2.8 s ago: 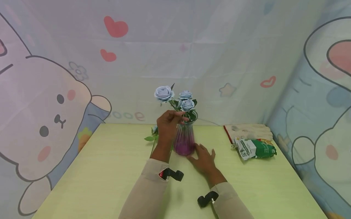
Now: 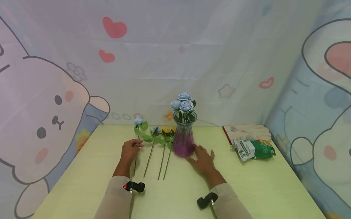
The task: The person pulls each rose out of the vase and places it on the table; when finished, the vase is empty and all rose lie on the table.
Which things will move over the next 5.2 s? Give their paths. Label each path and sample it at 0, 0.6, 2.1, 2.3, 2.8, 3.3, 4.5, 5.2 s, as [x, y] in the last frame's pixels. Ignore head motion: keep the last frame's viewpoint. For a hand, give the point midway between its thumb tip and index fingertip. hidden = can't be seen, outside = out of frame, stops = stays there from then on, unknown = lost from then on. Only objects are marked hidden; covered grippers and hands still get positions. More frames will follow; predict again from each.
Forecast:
light blue rose: [138, 122] [142, 127] [142, 130] stops
light blue rose: [176, 105] [176, 105] [176, 105] [176, 105] [176, 105] [176, 105] [169, 98] [159, 95]
left hand: [141, 141] [142, 142] [145, 137] [149, 134] [160, 125] [173, 121] [162, 105] [169, 113]

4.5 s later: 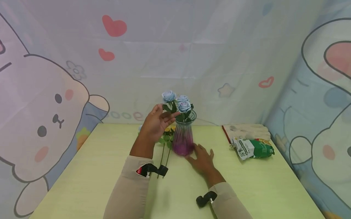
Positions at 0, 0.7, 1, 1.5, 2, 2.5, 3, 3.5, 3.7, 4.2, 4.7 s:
light blue rose: [169, 97] [159, 94] [155, 93] [150, 95] [144, 97] [149, 96] [149, 93] [142, 96] [137, 97] [120, 103] [109, 107]
left hand: [162, 104] [169, 112] [166, 109] [166, 109] [164, 108] [168, 110] [166, 110] [168, 109] [166, 109] [152, 107] [143, 108]

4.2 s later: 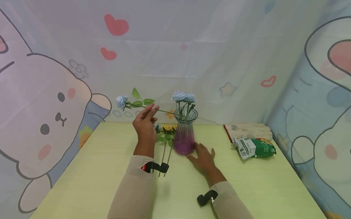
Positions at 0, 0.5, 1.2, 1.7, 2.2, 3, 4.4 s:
light blue rose: [122, 102] [111, 106] [114, 101] [138, 109] [141, 121] [139, 125] [135, 129]
left hand: [154, 106] [144, 107] [138, 113] [140, 126] [139, 136] [137, 140] [141, 133]

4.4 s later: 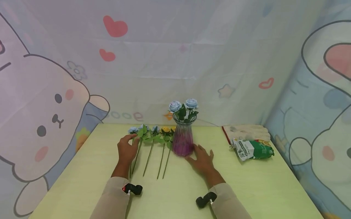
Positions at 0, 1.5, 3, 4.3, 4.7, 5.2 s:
light blue rose: [174, 106] [174, 106] [171, 102] [152, 92] [147, 93] [140, 94]
left hand: [140, 135] [172, 117] [172, 109] [170, 108] [171, 110] [167, 107]

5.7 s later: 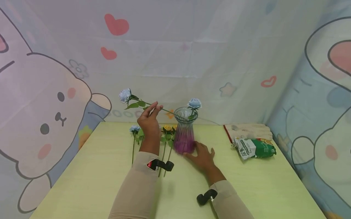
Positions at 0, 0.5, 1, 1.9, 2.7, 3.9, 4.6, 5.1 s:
light blue rose: [126, 96] [112, 104] [127, 95] [126, 121] [124, 127] [125, 130] stops
left hand: [158, 104] [146, 106] [144, 116] [126, 140] [124, 144] [131, 136] [152, 124] [174, 119]

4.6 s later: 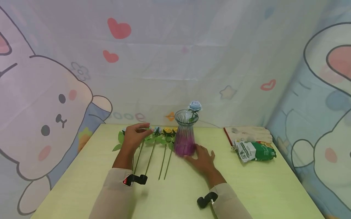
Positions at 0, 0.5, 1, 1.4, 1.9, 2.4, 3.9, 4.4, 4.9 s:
light blue rose: [195, 106] [195, 106] [195, 106] [195, 106] [196, 102] [174, 91] [162, 92] [147, 92] [126, 106]
left hand: [152, 126] [175, 121] [186, 118] [191, 119] [184, 112] [174, 105] [179, 112] [171, 109] [156, 110]

